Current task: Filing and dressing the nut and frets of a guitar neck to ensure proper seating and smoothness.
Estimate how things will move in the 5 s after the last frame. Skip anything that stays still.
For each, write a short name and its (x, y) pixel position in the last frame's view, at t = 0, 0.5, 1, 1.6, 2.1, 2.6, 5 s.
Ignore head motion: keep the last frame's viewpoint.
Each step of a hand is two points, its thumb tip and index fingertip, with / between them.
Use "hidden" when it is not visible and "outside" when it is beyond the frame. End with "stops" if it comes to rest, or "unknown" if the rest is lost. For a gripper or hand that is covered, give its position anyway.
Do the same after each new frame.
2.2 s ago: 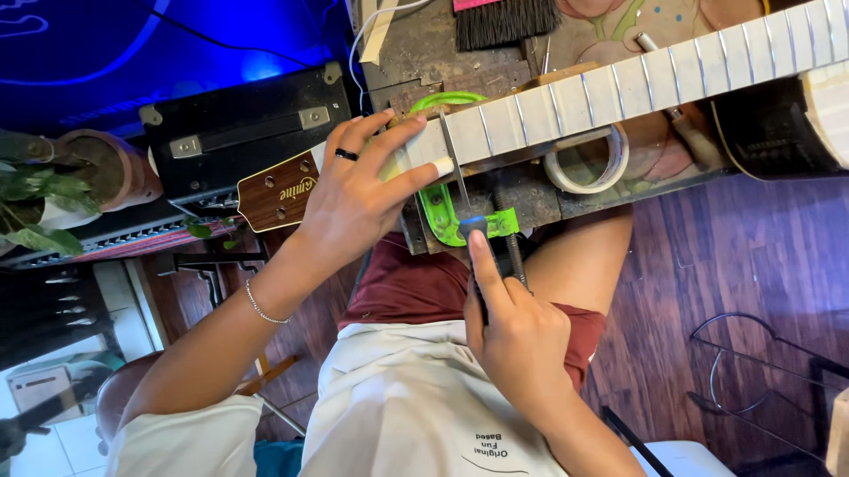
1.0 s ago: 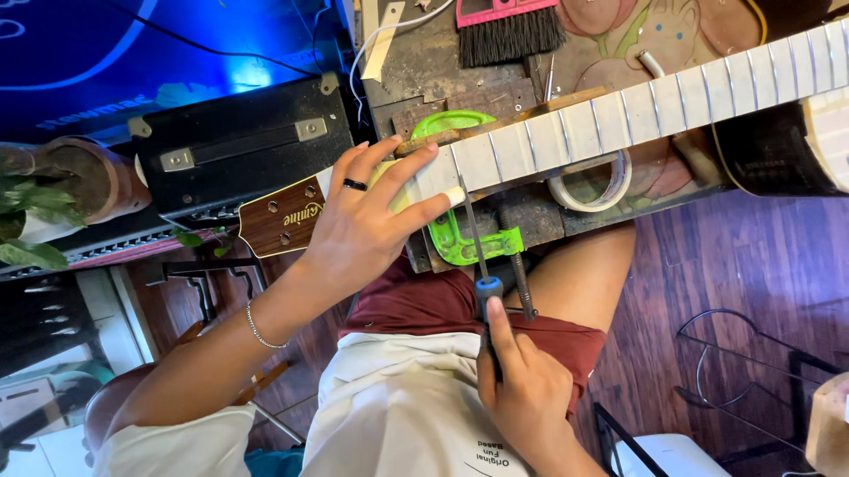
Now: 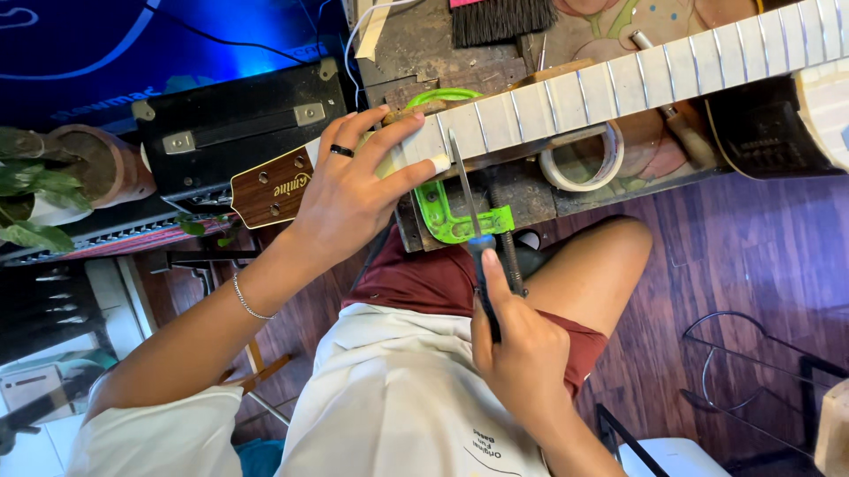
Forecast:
metal file with blue and black handle: (480, 240) (478, 223) (467, 208) (471, 221) (470, 220) (472, 228) (512, 291)
right hand: (485, 303)/(493, 259) (483, 290)/(492, 238) (475, 281)/(477, 225) (477, 293)/(482, 237) (478, 290)/(480, 234) (477, 295)/(482, 241) (509, 333)/(525, 299)

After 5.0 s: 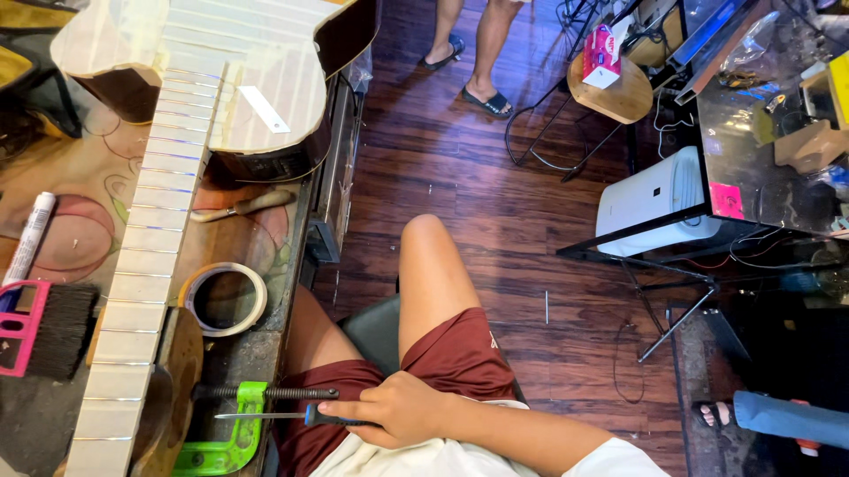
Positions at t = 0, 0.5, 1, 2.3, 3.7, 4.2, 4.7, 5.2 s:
metal file with blue and black handle: (310, 416) (310, 422) (307, 423) outside outside outside outside outside
right hand: (353, 428)/(322, 407) (351, 439)/(327, 411) (346, 442)/(326, 411) outside outside outside outside/(192, 457) outside/(211, 469)

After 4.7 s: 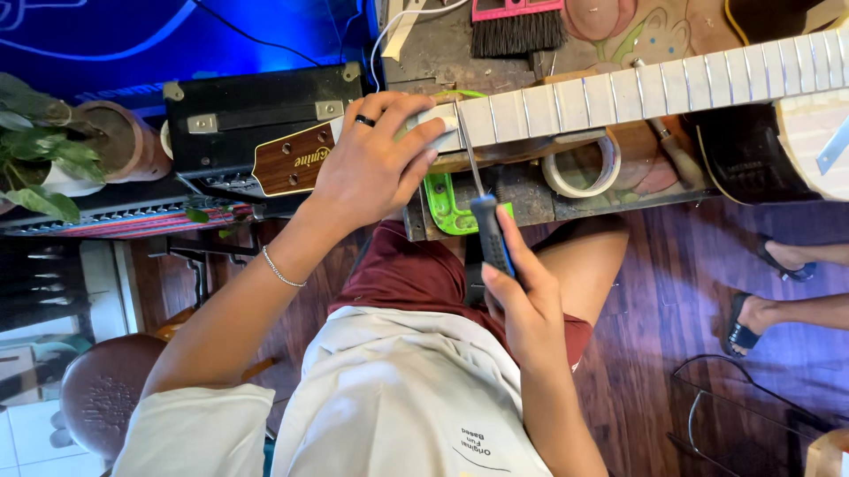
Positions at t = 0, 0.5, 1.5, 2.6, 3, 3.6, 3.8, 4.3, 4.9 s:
metal file with blue and black handle: (483, 201) (481, 221) (476, 196) (478, 204) (479, 204) (472, 224) (479, 201) (484, 216) (482, 284)
left hand: (430, 150)/(437, 128) (432, 151)/(438, 124) (430, 152)/(439, 137) (432, 151)/(443, 131) (429, 152)/(443, 132) (429, 156)/(449, 149) (421, 157)/(440, 147) (430, 151)/(435, 144) (437, 143)/(445, 126)
right hand: (487, 270)/(501, 209) (484, 289)/(499, 231) (476, 271)/(476, 208) (482, 281)/(492, 220) (487, 273)/(493, 217) (473, 289)/(466, 241) (478, 269)/(489, 212) (504, 272)/(502, 232) (487, 330)/(502, 296)

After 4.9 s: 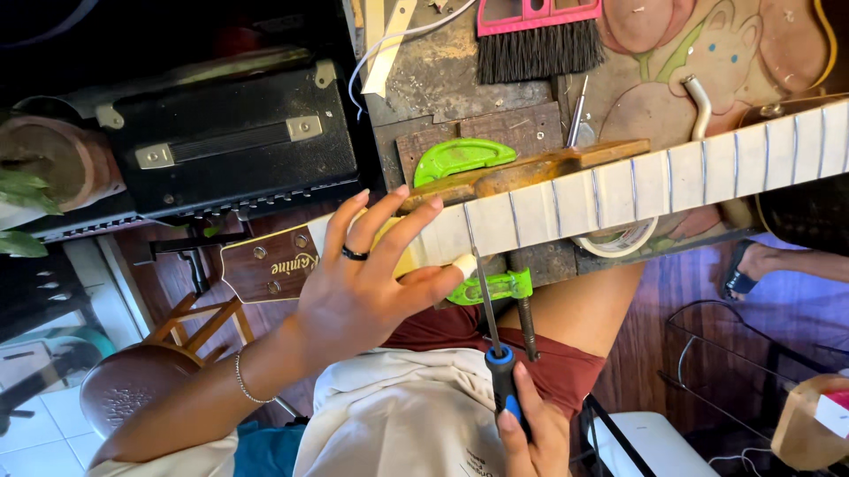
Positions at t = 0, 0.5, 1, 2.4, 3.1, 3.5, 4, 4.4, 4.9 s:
metal file with blue and black handle: (499, 355) (499, 357) (505, 358) (498, 359) (506, 349) (503, 342) (507, 346) (499, 318) (496, 322)
left hand: (450, 266)/(461, 261) (451, 261)/(463, 255) (449, 263)/(455, 256) (441, 261)/(456, 263) (449, 260)/(465, 256) (449, 259)/(464, 258) (448, 260)/(464, 256) (436, 252)/(456, 249) (417, 261)/(447, 261)
right hand: (508, 417)/(521, 367) (500, 409)/(518, 376) (527, 408)/(524, 356) (498, 402)/(504, 375) (522, 406)/(527, 364) (510, 399)/(523, 363) (526, 403)/(529, 362) (518, 382)/(523, 336) (515, 393)/(518, 337)

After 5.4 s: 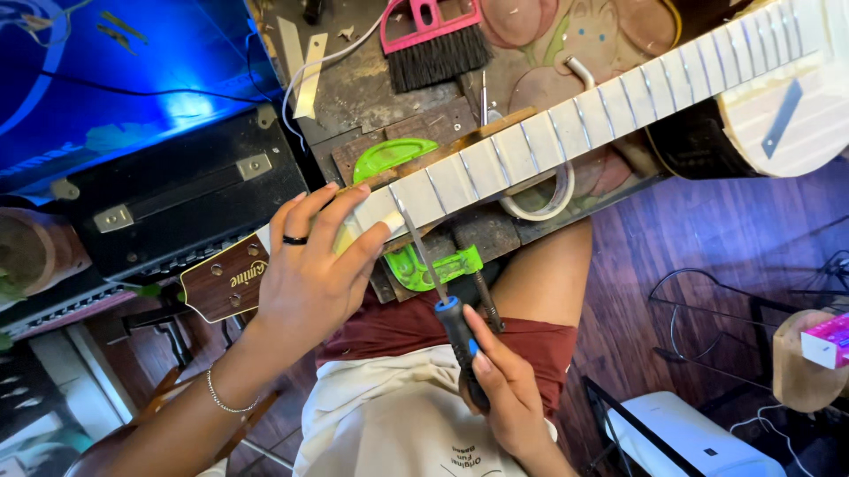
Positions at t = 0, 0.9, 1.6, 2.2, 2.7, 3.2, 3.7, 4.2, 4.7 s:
metal file with blue and black handle: (447, 305) (445, 321) (441, 315) (437, 310) (440, 315) (434, 302) (460, 333) (508, 339) (542, 356)
left hand: (373, 242)/(381, 231) (384, 252)/(382, 240) (380, 252)/(383, 238) (377, 254)/(381, 238) (378, 255)/(382, 241) (380, 259)/(383, 247) (376, 257)/(389, 251) (419, 300)/(410, 276) (493, 344)/(499, 313)
right hand: (478, 358)/(468, 309) (460, 378)/(449, 350) (457, 373)/(457, 335) (452, 370)/(452, 326) (456, 370)/(455, 329) (449, 357)/(448, 317) (479, 389)/(475, 352) (521, 401)/(522, 356) (551, 417)/(553, 370)

